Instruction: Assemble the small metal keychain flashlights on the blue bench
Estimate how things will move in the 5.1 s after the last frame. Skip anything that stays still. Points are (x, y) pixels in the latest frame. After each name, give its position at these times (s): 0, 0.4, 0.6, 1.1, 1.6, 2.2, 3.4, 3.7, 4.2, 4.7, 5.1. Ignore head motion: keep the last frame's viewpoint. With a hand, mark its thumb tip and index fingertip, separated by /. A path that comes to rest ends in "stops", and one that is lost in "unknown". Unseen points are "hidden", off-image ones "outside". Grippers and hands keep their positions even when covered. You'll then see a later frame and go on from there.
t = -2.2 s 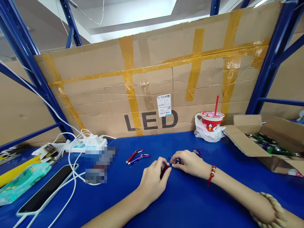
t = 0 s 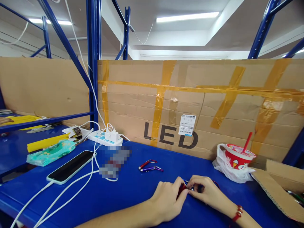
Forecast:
red metal flashlight body: (182, 188) (184, 193) (184, 191) (186, 191) (186, 193) (181, 186) (185, 187) (184, 189) (184, 185) (184, 186) (183, 191)
left hand: (186, 190)/(184, 189) (189, 193)/(186, 196) (189, 192)/(186, 196) (190, 193)/(187, 195) (192, 198)/(186, 195) (185, 189)/(183, 189) (185, 188)/(187, 195) (184, 190)/(185, 196) (184, 185)/(188, 187) (184, 187)/(187, 192) (184, 193)/(186, 196)
right hand: (186, 189)/(187, 192) (186, 189)/(183, 194) (186, 190)/(184, 195) (186, 192)/(185, 193) (187, 186)/(185, 189) (193, 181)/(185, 181) (187, 187)/(190, 189) (185, 190)/(190, 193) (184, 183)/(189, 191) (191, 186)/(188, 187) (189, 190)/(188, 194)

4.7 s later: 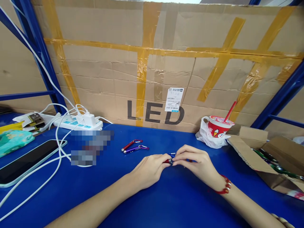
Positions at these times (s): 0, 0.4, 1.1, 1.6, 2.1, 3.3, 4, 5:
right hand: (175, 160)/(172, 161) (173, 165)/(172, 168) (170, 158)/(171, 163) (170, 163)/(174, 166) (168, 159)/(174, 167) (173, 166)/(172, 164) (169, 162)/(169, 166) (171, 161)/(171, 159)

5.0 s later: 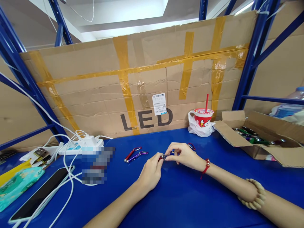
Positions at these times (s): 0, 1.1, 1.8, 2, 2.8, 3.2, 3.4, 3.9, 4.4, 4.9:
right hand: (164, 159)/(166, 157) (164, 163)/(164, 166) (168, 157)/(163, 159) (168, 157)/(163, 158) (167, 156)/(162, 156) (168, 154)/(163, 152) (170, 154)/(164, 156) (169, 155)/(162, 156) (168, 157)/(164, 157) (167, 159)/(165, 157)

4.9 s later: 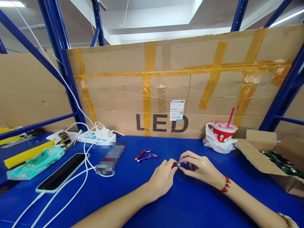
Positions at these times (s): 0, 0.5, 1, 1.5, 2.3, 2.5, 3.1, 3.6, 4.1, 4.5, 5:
red metal flashlight body: (175, 165) (176, 167) (176, 167) (175, 166) (176, 165) (177, 165) (176, 165) (178, 167) (178, 167) (180, 174) (178, 172)
left hand: (175, 167)/(177, 168) (178, 168)/(180, 168) (177, 168)/(179, 170) (177, 167)/(177, 170) (176, 166)/(178, 169) (177, 167)/(180, 168) (176, 166)/(177, 170) (179, 168)/(183, 171) (179, 168)/(182, 172) (182, 175)/(187, 178) (180, 173)/(185, 176)
right hand: (182, 167)/(179, 165) (183, 168)/(180, 165) (183, 169)/(180, 167) (183, 168)/(175, 164) (181, 168)/(178, 167) (181, 168)/(184, 171) (183, 165)/(177, 166) (183, 168)/(183, 171) (183, 169)/(180, 169) (184, 177)/(186, 177) (181, 173)/(184, 173)

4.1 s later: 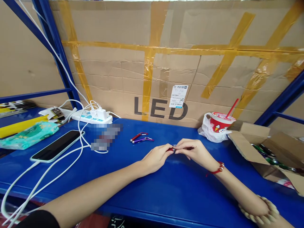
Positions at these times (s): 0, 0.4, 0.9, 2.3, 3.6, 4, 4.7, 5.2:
left hand: (172, 151)/(175, 154) (174, 157)/(178, 160) (173, 155)/(176, 158) (172, 155)/(169, 157) (171, 156)/(170, 156) (172, 155)/(178, 152) (172, 149)/(173, 154) (172, 151)/(175, 153)
right hand: (176, 151)/(173, 151) (176, 158)/(178, 158) (174, 155)/(176, 155) (173, 154)/(174, 154) (173, 153)/(175, 153) (172, 150)/(173, 156) (177, 148)/(173, 147) (180, 147)/(172, 147)

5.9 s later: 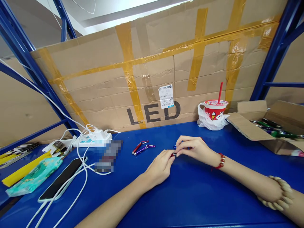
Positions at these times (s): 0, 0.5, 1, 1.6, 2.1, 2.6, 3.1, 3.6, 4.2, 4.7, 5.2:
left hand: (174, 157)/(179, 156) (173, 157)/(177, 159) (172, 154)/(176, 156) (172, 156)/(174, 159) (175, 161)/(177, 165) (174, 161)/(177, 163) (174, 158)/(177, 160) (176, 157)/(179, 159) (174, 159)/(177, 161) (173, 160)/(175, 156) (173, 157)/(177, 152)
right hand: (176, 152)/(176, 154) (172, 154)/(174, 158) (173, 152)/(174, 155) (175, 153)/(175, 155) (175, 158)/(177, 159) (173, 157)/(178, 158) (173, 156)/(176, 159) (175, 155)/(176, 156) (174, 159)/(176, 160) (174, 160)/(178, 164) (173, 154)/(179, 161)

